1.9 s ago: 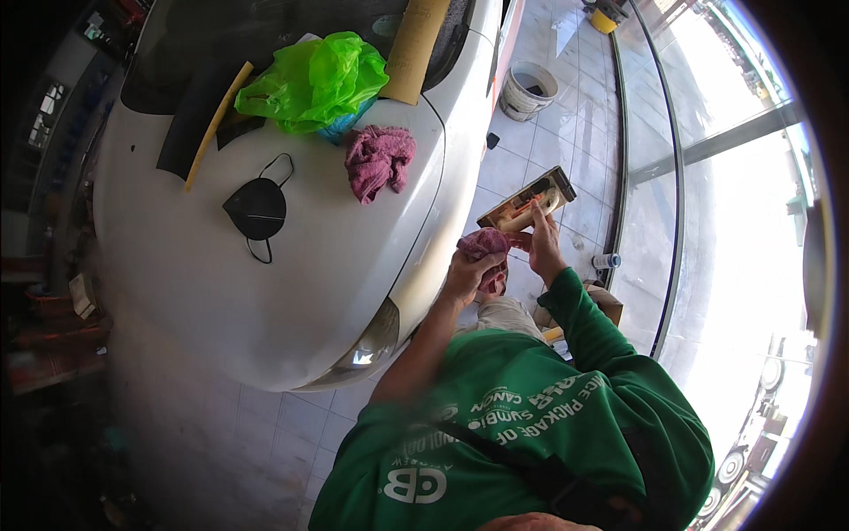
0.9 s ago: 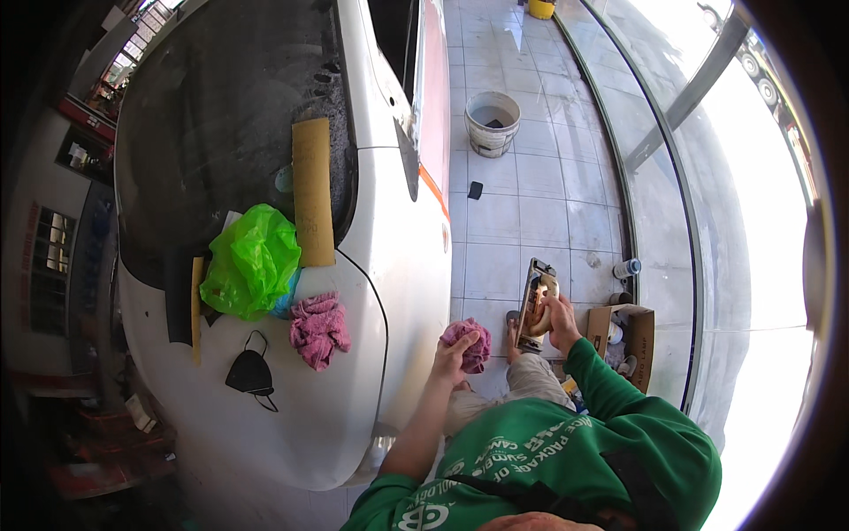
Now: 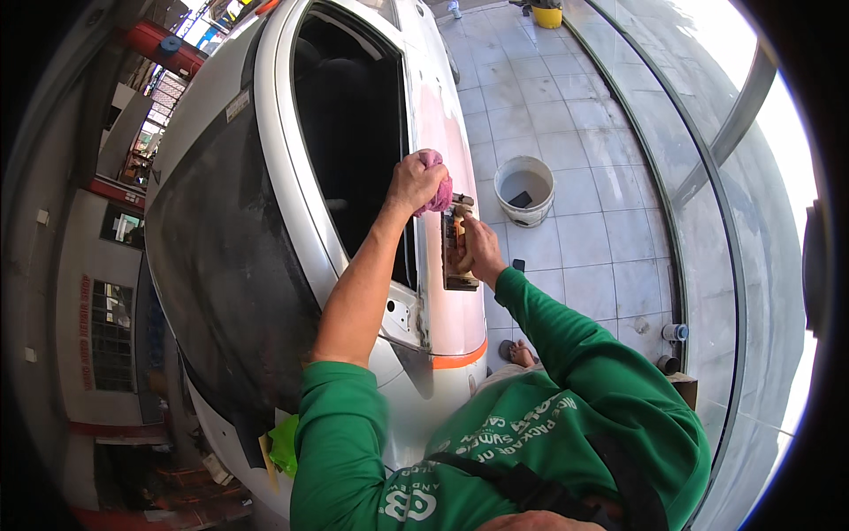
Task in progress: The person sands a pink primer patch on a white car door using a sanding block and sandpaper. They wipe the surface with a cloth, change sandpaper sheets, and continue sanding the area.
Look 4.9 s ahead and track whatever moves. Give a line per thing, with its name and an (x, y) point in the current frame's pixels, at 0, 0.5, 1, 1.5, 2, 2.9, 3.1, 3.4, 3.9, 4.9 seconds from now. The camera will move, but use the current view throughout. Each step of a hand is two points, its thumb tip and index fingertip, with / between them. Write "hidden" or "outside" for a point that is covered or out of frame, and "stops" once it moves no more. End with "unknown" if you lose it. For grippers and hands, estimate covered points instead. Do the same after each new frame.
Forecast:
pink cloth: (434, 185) (365, 68) (367, 65) (372, 70) (372, 66) (380, 99) (368, 71) (368, 74) (369, 65) (374, 65)
hand sanding block with handle: (459, 244) (437, 184) (433, 180) (429, 184) (436, 186) (428, 177) (432, 143) (435, 139) (425, 137) (431, 163)
left hand: (443, 167)/(441, 170) (375, 66)/(374, 59) (371, 73)/(376, 60) (376, 77)/(381, 64) (376, 73)/(384, 61) (382, 90)/(387, 92) (373, 67)/(379, 68) (367, 72)/(372, 69) (377, 68)/(379, 67) (377, 68)/(379, 65)
right hand: (470, 213)/(463, 228) (446, 163)/(442, 182) (442, 157)/(439, 173) (438, 153)/(435, 173) (442, 158)/(441, 176) (439, 157)/(435, 172) (443, 130)/(436, 145) (447, 118)/(444, 134) (435, 115)/(433, 133) (438, 141)/(439, 159)

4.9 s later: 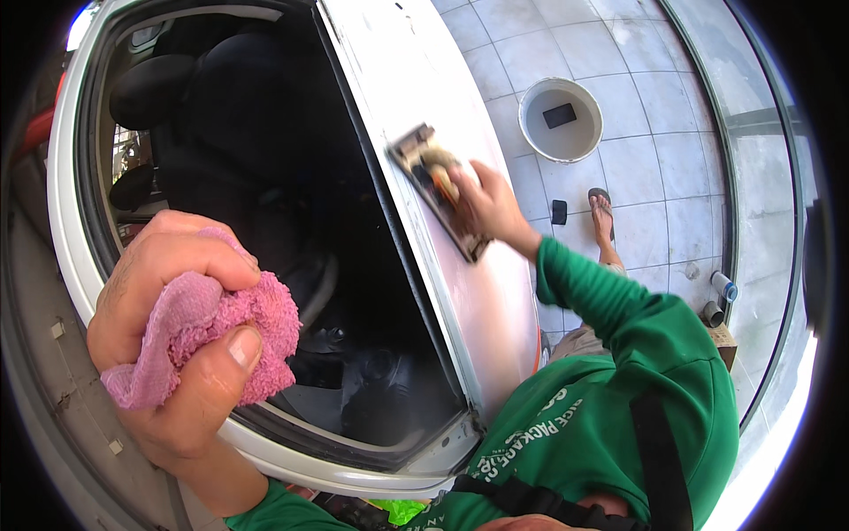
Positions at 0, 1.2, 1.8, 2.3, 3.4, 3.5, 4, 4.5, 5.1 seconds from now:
pink cloth: (219, 329) (218, 288) (233, 297) (234, 278) (223, 282) (226, 297) (228, 293) (226, 280) (228, 242)
hand sanding block with handle: (442, 192) (432, 72) (423, 87) (417, 81) (429, 72) (432, 141) (426, 112) (408, 63) (421, 132)
left hand: (238, 357)/(228, 266) (238, 320)/(241, 247) (252, 308)/(252, 244) (252, 286)/(253, 235) (244, 327)/(245, 244) (246, 328)/(243, 251) (250, 317)/(250, 242) (248, 301)/(247, 229) (236, 245)/(242, 142)
right hand: (445, 155)/(452, 170) (436, 48)/(439, 75) (427, 54)/(427, 78) (424, 48)/(423, 75) (435, 42)/(436, 67) (447, 112)/(450, 136) (434, 82)/(432, 113) (411, 31)/(407, 62) (427, 107)/(436, 127)

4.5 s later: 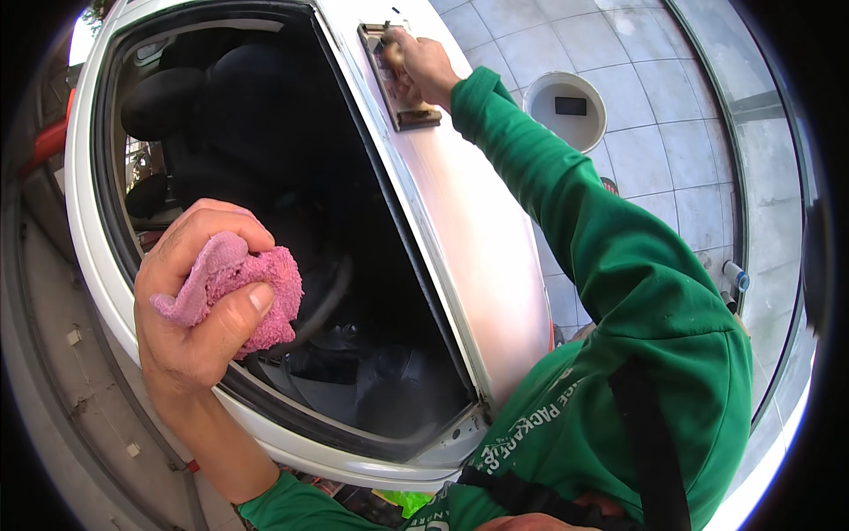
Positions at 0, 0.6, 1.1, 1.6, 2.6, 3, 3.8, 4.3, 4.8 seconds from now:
pink cloth: (239, 291) (240, 259) (380, 196) (374, 92) (572, 390) (580, 386) (590, 199) (556, 126) (572, 136)
hand sanding block with handle: (399, 76) (418, 141) (424, 94) (655, 205) (602, 338) (615, 333) (661, 183) (675, 177) (659, 187)
left hand: (258, 307)/(254, 247) (247, 261)/(246, 171) (374, 169)/(373, 174) (377, 92)/(368, 94) (582, 392)/(569, 378) (581, 385)/(573, 371) (589, 206)/(591, 186) (565, 141)/(547, 120) (582, 145)/(571, 148)
right hand: (398, 45)/(398, 75) (421, 117)/(433, 135) (414, 68)/(428, 81) (654, 170)/(655, 189) (594, 328)/(600, 328) (611, 323)/(615, 324) (667, 164)/(667, 173) (680, 164)/(680, 170) (663, 176)/(662, 181)

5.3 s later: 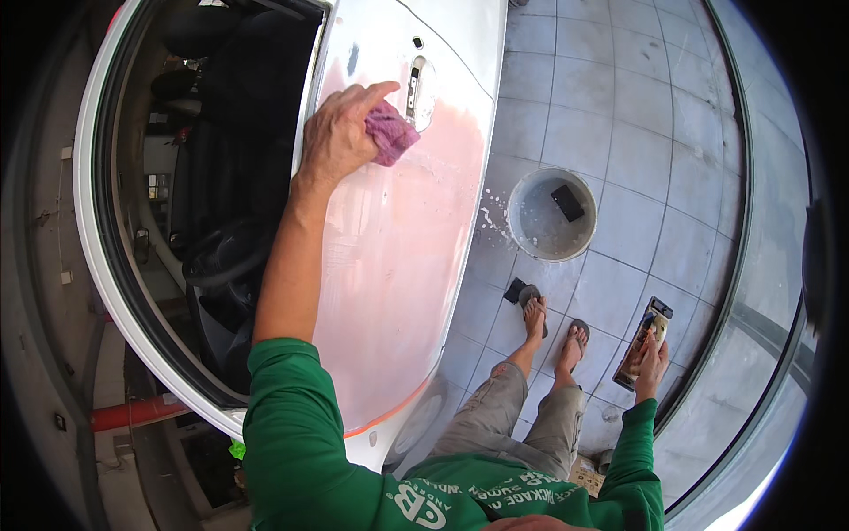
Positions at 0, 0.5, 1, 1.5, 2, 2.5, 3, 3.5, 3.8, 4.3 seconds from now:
pink cloth: (389, 133) (349, 186) (378, 366) (301, 467) (280, 464) (277, 474) (273, 461) stops
hand sanding block with handle: (643, 344) (629, 402) (557, 484) (509, 491) (457, 483) (431, 479) (442, 469) (435, 473) (434, 475) (420, 457)
left hand: (387, 130)/(392, 89) (349, 196)/(357, 174) (366, 365)/(376, 354) (301, 468)/(301, 464) (290, 467)/(276, 462) (270, 475)/(265, 475) (272, 464)/(264, 468) (277, 462)/(262, 462) (281, 461)/(264, 458) (280, 458)/(269, 453)
right hand: (654, 331)/(650, 340) (640, 393)/(636, 401) (576, 489)/(571, 486) (522, 490)/(520, 490) (464, 480)/(466, 480) (432, 478)/(435, 474) (440, 467)/(445, 462) (440, 470)/(440, 469) (442, 474)/(440, 474) (434, 456)/(428, 452)

